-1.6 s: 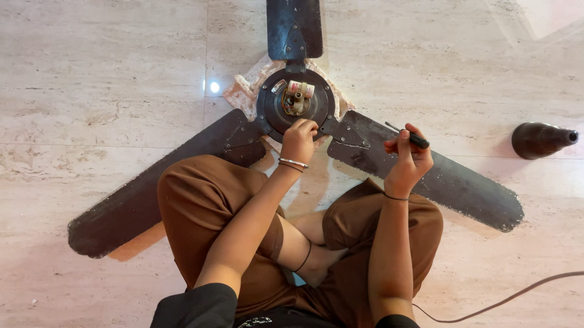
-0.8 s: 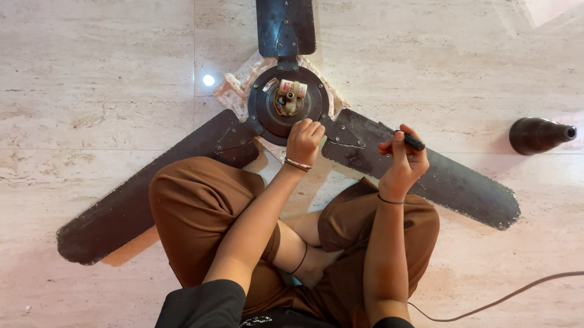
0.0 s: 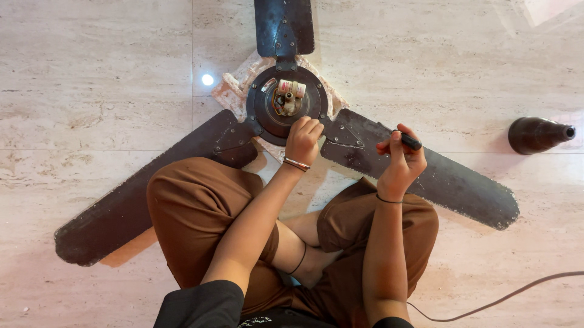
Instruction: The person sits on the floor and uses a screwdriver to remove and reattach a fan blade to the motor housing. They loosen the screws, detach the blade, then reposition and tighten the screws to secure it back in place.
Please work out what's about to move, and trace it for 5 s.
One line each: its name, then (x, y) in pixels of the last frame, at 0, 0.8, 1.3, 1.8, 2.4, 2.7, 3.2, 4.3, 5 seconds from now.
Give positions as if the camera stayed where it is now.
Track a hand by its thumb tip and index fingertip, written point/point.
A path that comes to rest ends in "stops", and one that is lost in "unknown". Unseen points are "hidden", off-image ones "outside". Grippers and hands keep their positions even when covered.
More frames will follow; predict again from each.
black-handled screwdriver: (405, 138) (400, 137) (399, 137) (397, 138) (396, 137) (394, 137) (391, 137) (388, 136) (344, 128)
left hand: (315, 133)/(322, 126) (320, 132)/(316, 125) (317, 132)/(317, 131) (318, 134)/(319, 131) (321, 134)/(320, 133) (317, 134)/(319, 133) (316, 133)/(318, 136) (317, 132)/(319, 129) (304, 130)/(313, 120)
right hand: (397, 133)/(399, 126) (394, 132)/(393, 126) (394, 133)/(393, 126) (392, 133)/(391, 126) (389, 133)/(388, 126) (388, 133)/(387, 127) (385, 133)/(384, 127) (382, 132)/(381, 126) (343, 129)/(342, 122)

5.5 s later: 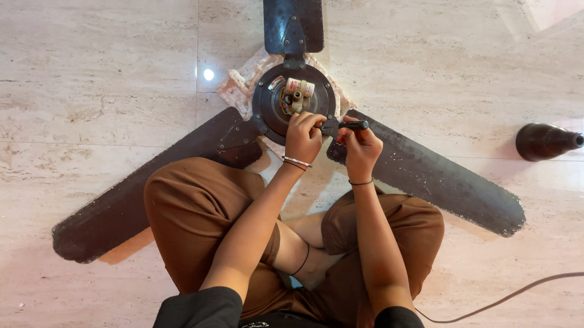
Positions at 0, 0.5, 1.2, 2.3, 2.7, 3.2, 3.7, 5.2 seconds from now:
black-handled screwdriver: (348, 126) (345, 128) (340, 130) (338, 124) stops
left hand: (313, 129)/(323, 120) (316, 129)/(326, 121) (344, 133)/(340, 124) (340, 127)/(340, 112) (342, 128)/(339, 114) (345, 131)/(340, 115) (346, 136)/(341, 114) (335, 125)/(332, 98)
right hand: (348, 126)/(346, 119) (344, 129)/(343, 120) (337, 132)/(339, 124) stops

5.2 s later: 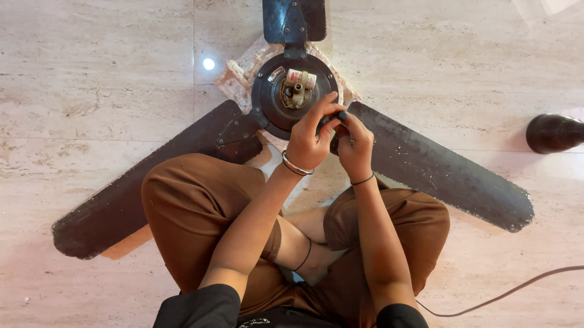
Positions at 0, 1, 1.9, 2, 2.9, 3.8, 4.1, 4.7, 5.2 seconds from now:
black-handled screwdriver: (338, 117) (335, 121) (340, 122) (339, 121) (351, 119) (344, 122) (342, 114) (346, 118) (328, 107)
left hand: (336, 119)/(333, 91) (343, 124)/(333, 95) (349, 128)/(340, 91) (345, 126)/(337, 89) (324, 110)/(323, 87) (352, 125)/(344, 112) (346, 118)/(342, 102) (352, 123)/(356, 109) (333, 107)/(340, 96)
right hand: (342, 127)/(338, 112) (337, 127)/(334, 114) (342, 126)/(340, 114) (340, 127)/(340, 112) (343, 121)/(344, 112) (340, 122)/(343, 114) (342, 122)/(343, 104) (339, 121)/(342, 128) (353, 165)/(360, 175)

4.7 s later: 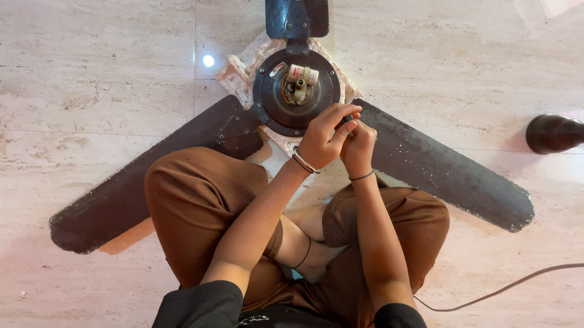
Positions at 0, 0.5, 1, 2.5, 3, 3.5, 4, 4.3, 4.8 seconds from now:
black-handled screwdriver: (347, 118) (329, 107) (319, 102) (310, 111) (312, 110) (317, 107) (326, 111) (329, 113) (335, 115)
dark three-blade ceiling fan: (297, 89) (297, 89) (300, 96) (283, 105) (294, 100) (299, 97) stops
left hand: (353, 124)/(358, 109) (334, 107)/(342, 96) (325, 105)/(328, 90) (317, 114)/(323, 105) (319, 110)/(322, 100) (322, 108)/(325, 98) (338, 113)/(331, 103) (340, 116)/(334, 104) (346, 116)/(340, 108)
right hand: (340, 122)/(343, 128) (353, 166)/(360, 175) (348, 161)/(340, 159) (330, 159)/(346, 140) (319, 165)/(315, 149) (309, 170)/(303, 150) (308, 169)/(305, 151) (310, 169)/(306, 150) (309, 169)/(301, 156)

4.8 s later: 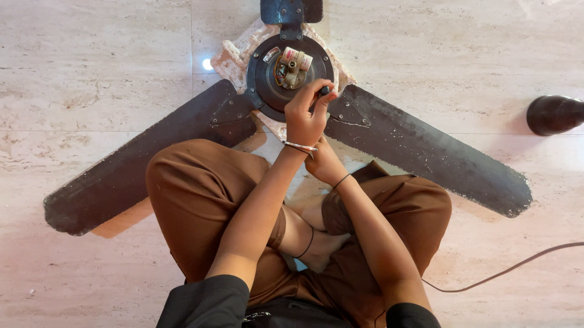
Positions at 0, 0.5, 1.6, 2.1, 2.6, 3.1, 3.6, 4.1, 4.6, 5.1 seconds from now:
black-handled screwdriver: (323, 91) (323, 93) hidden hidden (308, 103) (309, 104) (311, 105) (312, 106) hidden hidden
left hand: (334, 92)/(328, 84) (334, 93)/(330, 85) (322, 73)/(327, 90) (315, 72)/(321, 95) (282, 78)/(301, 93) (282, 79)/(300, 93) (286, 78)/(303, 95) (291, 76)/(305, 97) (310, 77)/(318, 96) (312, 69)/(319, 91)
right hand: (305, 155)/(297, 142) (304, 153)/(297, 138) (291, 157)/(296, 157) (294, 156)/(299, 155) (300, 158)/(300, 158) (296, 157)/(298, 156) (297, 159)/(297, 158) (297, 158)/(297, 158) (295, 159)/(298, 160) (301, 157)/(299, 157)

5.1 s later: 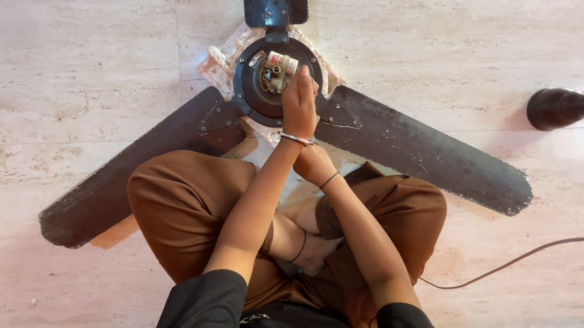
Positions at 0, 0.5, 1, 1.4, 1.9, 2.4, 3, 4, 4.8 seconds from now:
left hand: (304, 70)/(312, 92) (321, 83)/(321, 101) (319, 74)/(323, 92) (322, 78)/(322, 98) (316, 81)/(321, 101) (321, 75)/(321, 99) (331, 75)/(325, 102) (322, 80)/(323, 103) (327, 80)/(322, 104)

